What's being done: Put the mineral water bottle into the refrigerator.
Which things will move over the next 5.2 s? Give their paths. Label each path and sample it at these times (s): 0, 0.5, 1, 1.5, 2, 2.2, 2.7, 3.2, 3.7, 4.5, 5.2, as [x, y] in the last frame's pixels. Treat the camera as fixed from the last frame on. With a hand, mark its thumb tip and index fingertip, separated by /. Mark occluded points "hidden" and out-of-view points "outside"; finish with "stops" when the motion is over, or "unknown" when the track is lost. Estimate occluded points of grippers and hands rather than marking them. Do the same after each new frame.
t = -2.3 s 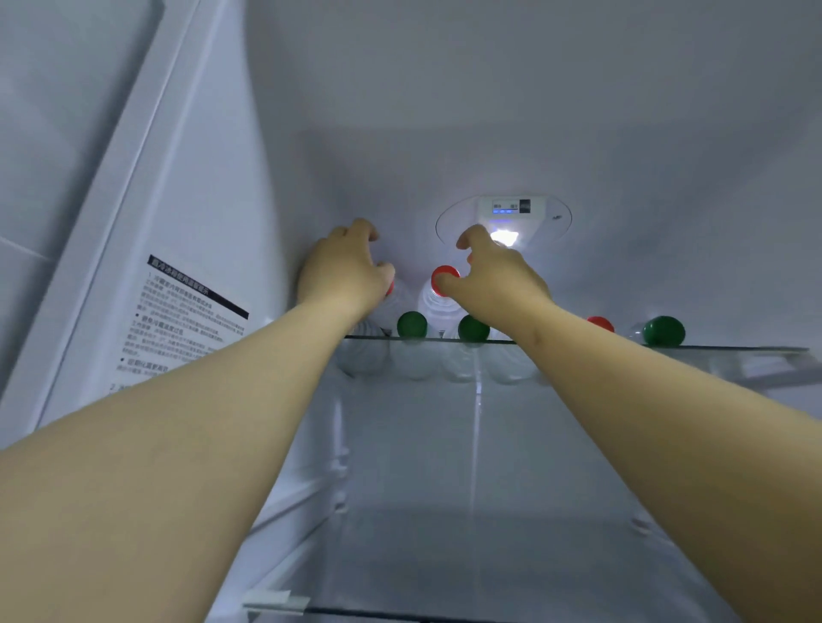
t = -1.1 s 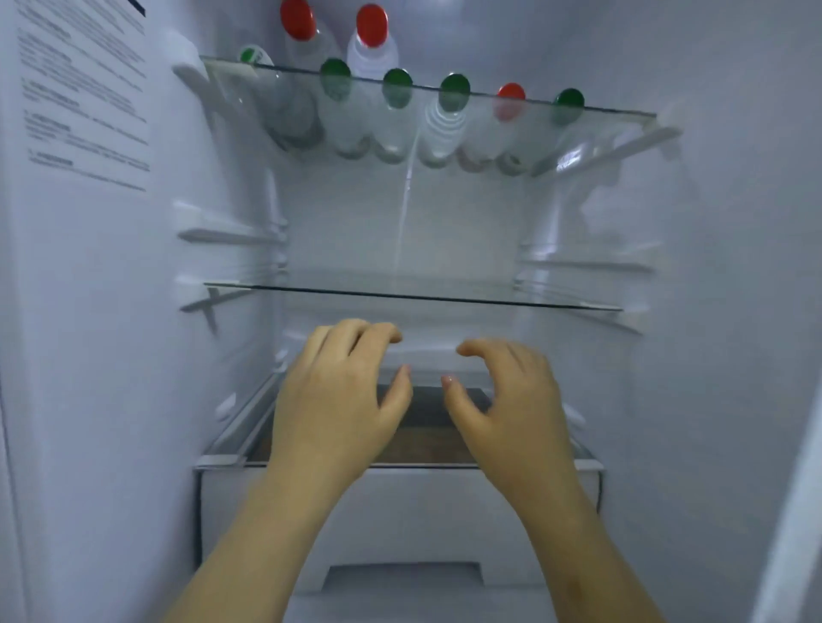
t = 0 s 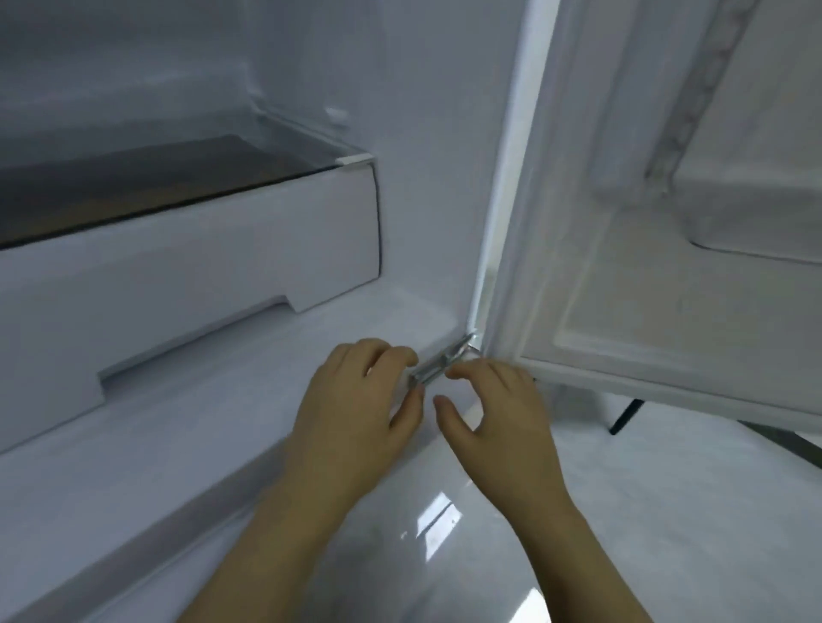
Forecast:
left hand: [417, 385]/[409, 368] [757, 596]/[762, 562] unknown
right hand: [438, 396]/[439, 375] [801, 613]/[800, 568] unknown

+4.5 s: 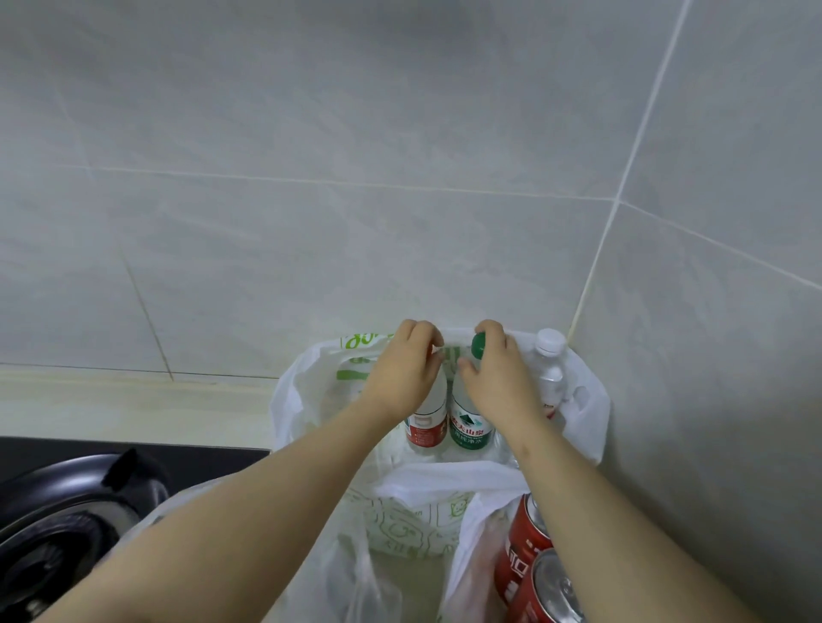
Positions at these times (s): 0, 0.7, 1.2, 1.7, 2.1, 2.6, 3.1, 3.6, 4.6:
red-capped water bottle: [428, 402] [425, 405] [415, 414] [328, 380] [11, 515] hidden hidden hidden hidden
green-capped water bottle: [471, 403] [473, 407] [474, 421] [435, 376] [258, 548] hidden hidden hidden hidden
left hand: [438, 351]/[437, 338] [452, 371]/[442, 360] [436, 382]/[424, 361] [337, 346]/[316, 314] outside unknown
right hand: [463, 355]/[476, 330] [448, 363]/[460, 355] [457, 384]/[467, 370] [424, 330]/[440, 306] [271, 483]/[292, 455] unknown

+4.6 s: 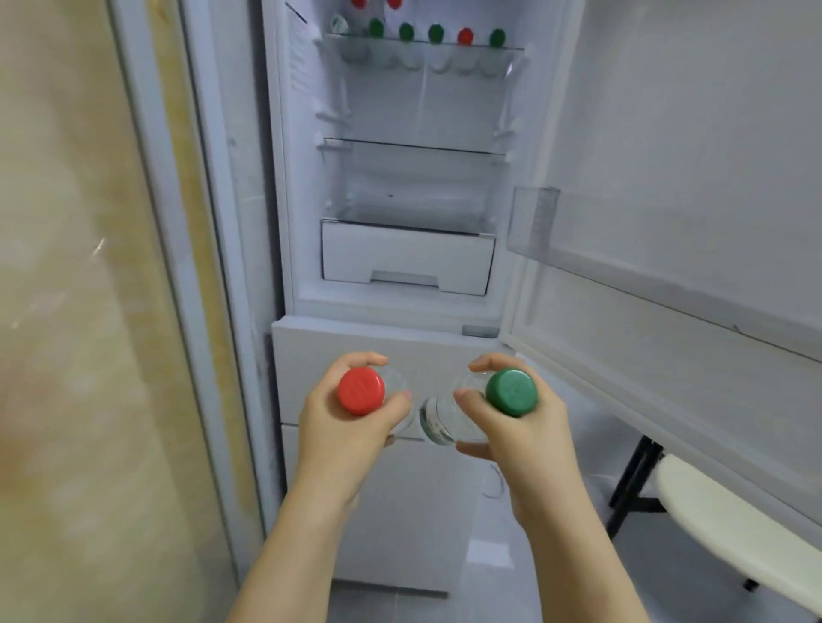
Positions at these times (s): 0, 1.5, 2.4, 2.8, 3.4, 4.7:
red-capped water bottle: [387, 397] [371, 76] [384, 6] outside [419, 4] [431, 12]
green-capped water bottle: [462, 411] [429, 85] [431, 17] [441, 14] [449, 13] [455, 21]
left hand: [406, 390]/[394, 365] [383, 84]/[361, 58] [400, 6]/outside outside outside [427, 10]/outside
right hand: [455, 391]/[466, 373] [421, 92]/[434, 77] [426, 23]/[436, 8] [434, 10]/outside outside [456, 14]/[461, 0]

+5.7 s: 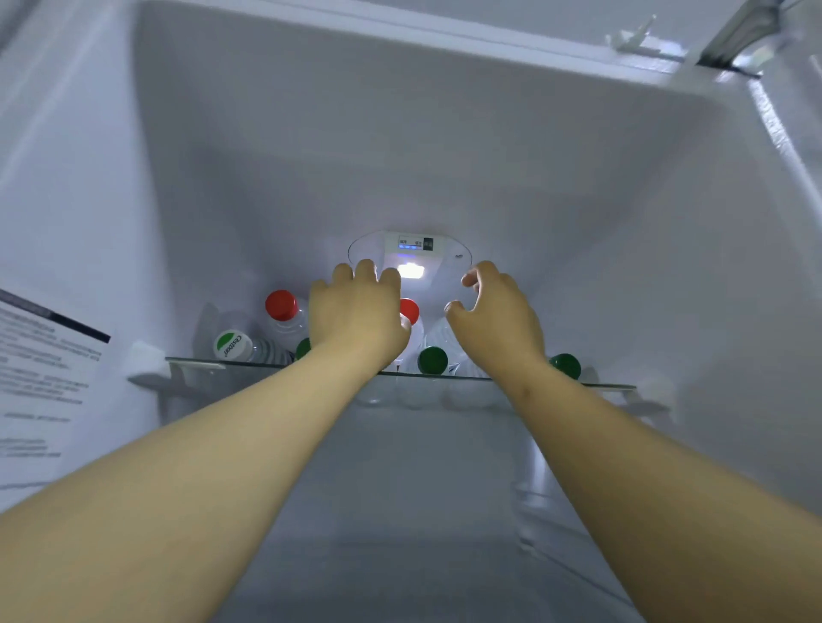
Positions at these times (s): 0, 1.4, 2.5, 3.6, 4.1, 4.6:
left hand: [393, 303]/[385, 275] outside unknown
right hand: [455, 295]/[463, 272] outside unknown

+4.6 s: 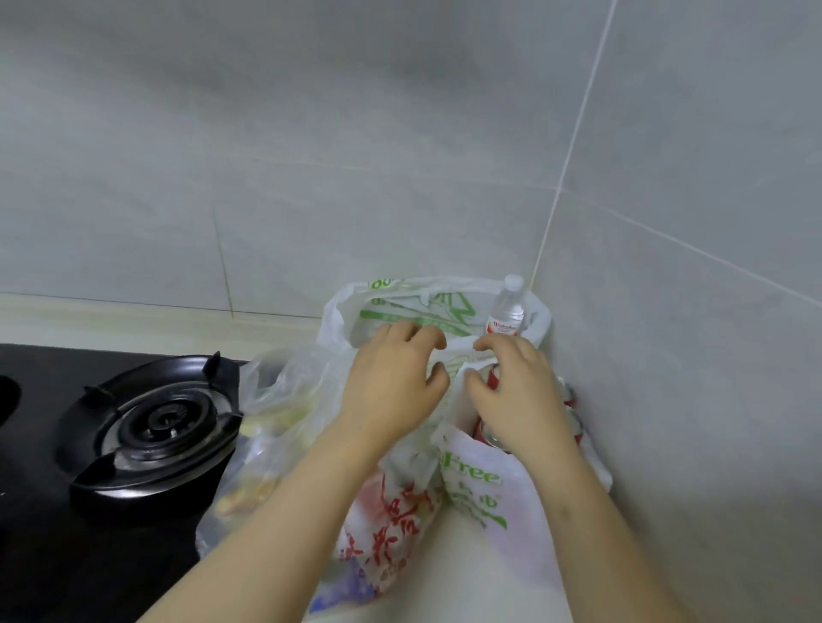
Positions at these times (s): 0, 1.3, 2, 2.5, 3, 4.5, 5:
white-capped water bottle with red and white label: [505, 319] [494, 332] [475, 305] [392, 271] [134, 349] hidden hidden
left hand: [438, 355]/[439, 335] [434, 315]/[438, 308] [409, 301]/[418, 296] [319, 250]/[308, 235] outside/[11, 326] unknown
right hand: [470, 369]/[471, 340] [490, 299]/[493, 287] [486, 271]/[495, 264] [455, 242]/[460, 238] [224, 297]/[227, 296] unknown

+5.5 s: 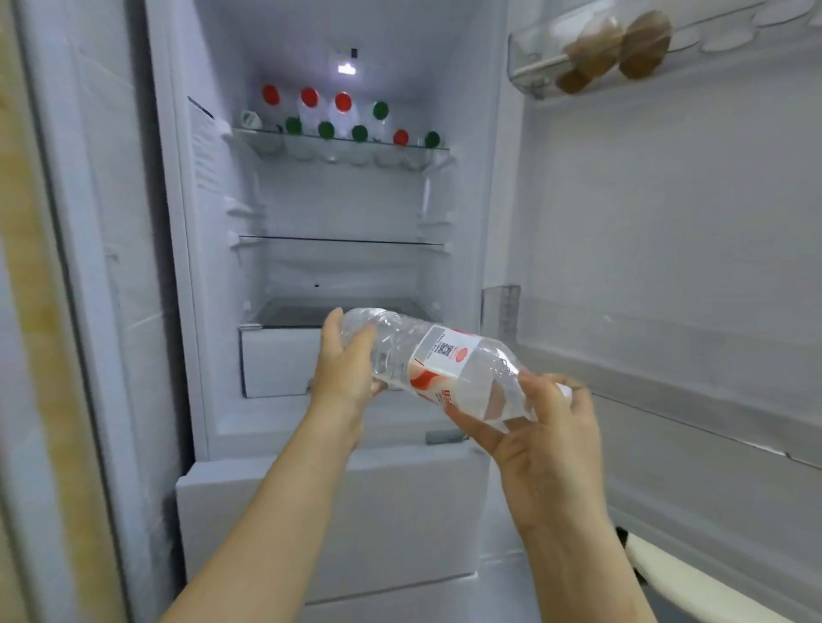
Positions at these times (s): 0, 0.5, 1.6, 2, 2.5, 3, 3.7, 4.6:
white-capped water bottle with red and white label: [443, 364] [408, 250] [377, 127] [395, 125] [406, 116] [408, 123] [410, 123] [385, 131]
left hand: [366, 322]/[340, 300] [367, 239]/[366, 226] [359, 139]/[368, 131] [357, 131]/[360, 127] [358, 124]/[353, 127] [357, 123]/[349, 140] [355, 123]/[347, 143] [359, 143]/[359, 143]
right hand: [508, 374]/[525, 377] [440, 262]/[461, 260] [389, 131]/[402, 131] [409, 122]/[416, 120] [410, 100]/[422, 94] [406, 105]/[418, 100] [404, 111]/[433, 100] [379, 144]/[388, 130]

